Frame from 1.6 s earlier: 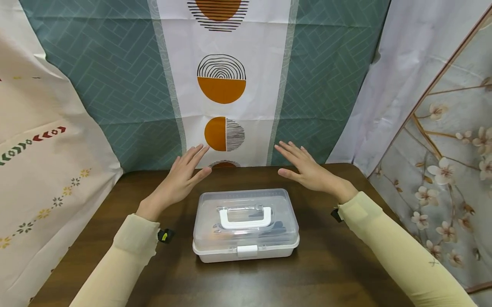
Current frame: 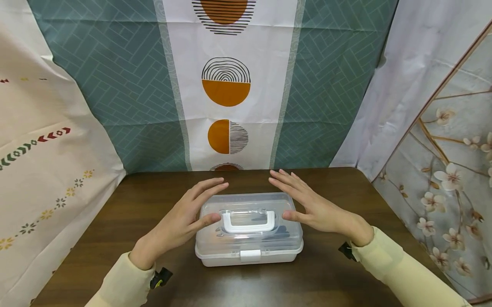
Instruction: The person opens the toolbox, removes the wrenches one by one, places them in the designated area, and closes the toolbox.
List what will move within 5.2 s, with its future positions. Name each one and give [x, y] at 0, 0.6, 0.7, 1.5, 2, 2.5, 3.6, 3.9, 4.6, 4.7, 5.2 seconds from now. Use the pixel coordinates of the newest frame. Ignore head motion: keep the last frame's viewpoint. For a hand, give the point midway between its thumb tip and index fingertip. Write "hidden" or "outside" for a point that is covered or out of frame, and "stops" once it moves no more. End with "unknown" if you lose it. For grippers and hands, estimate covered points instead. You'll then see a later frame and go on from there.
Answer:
left hand: [221, 202] [229, 232] [229, 235] [232, 248] stops
right hand: [273, 198] [272, 210] [272, 213] [264, 237] [256, 257] [248, 274] [239, 265] [236, 264] stops

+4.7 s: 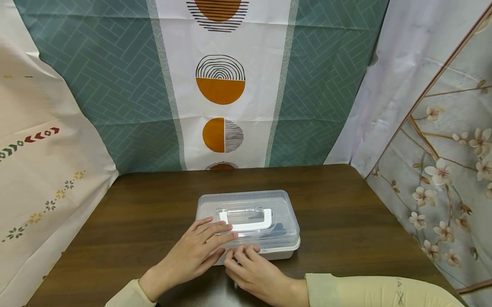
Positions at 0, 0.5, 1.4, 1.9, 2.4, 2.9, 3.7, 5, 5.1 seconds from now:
right hand: [229, 262] [231, 262] [236, 265] [236, 266] [236, 267] [236, 266] [240, 266] [238, 291] [239, 291]

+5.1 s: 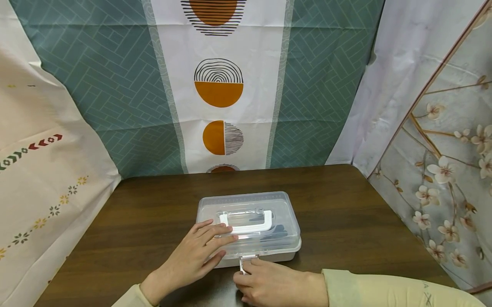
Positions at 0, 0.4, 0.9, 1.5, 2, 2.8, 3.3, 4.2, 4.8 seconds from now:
right hand: [239, 294] [247, 292] [242, 288] [237, 282] [247, 259] [265, 245] [273, 241] [275, 238] [275, 235]

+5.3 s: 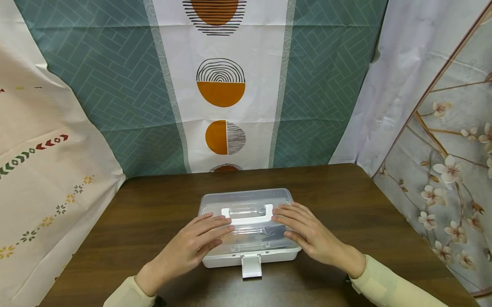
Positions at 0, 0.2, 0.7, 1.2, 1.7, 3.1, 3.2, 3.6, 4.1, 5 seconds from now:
left hand: [225, 236] [224, 235] [219, 236] [215, 240] [210, 238] [210, 234] [210, 233] [210, 233] [211, 230] [208, 221]
right hand: [277, 227] [276, 225] [276, 220] [275, 217] [276, 214] [294, 207] [294, 208] [287, 211] [286, 209] [285, 204]

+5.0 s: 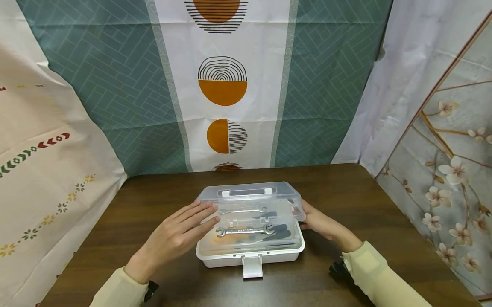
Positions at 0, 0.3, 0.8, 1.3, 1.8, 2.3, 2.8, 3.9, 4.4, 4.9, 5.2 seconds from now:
white plastic toolbox with clear lid: [250, 224] [250, 224] [250, 223] [249, 220] [250, 218] [250, 216] [250, 215] stops
left hand: [208, 221] [208, 214] [210, 202] [209, 195] [208, 190] [209, 183] [204, 180] [194, 173] [195, 171] [197, 170] [199, 169]
right hand: [286, 204] [289, 207] [289, 214] stops

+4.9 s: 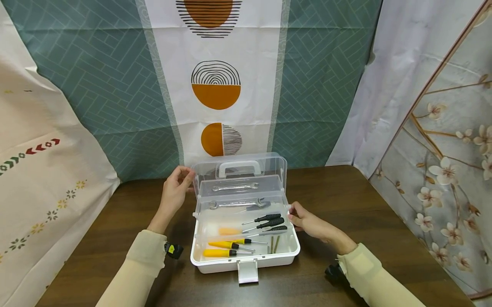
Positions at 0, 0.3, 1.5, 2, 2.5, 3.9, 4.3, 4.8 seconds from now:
left hand: [191, 174] [193, 173] [196, 177] [197, 179] [198, 182] [201, 188] stops

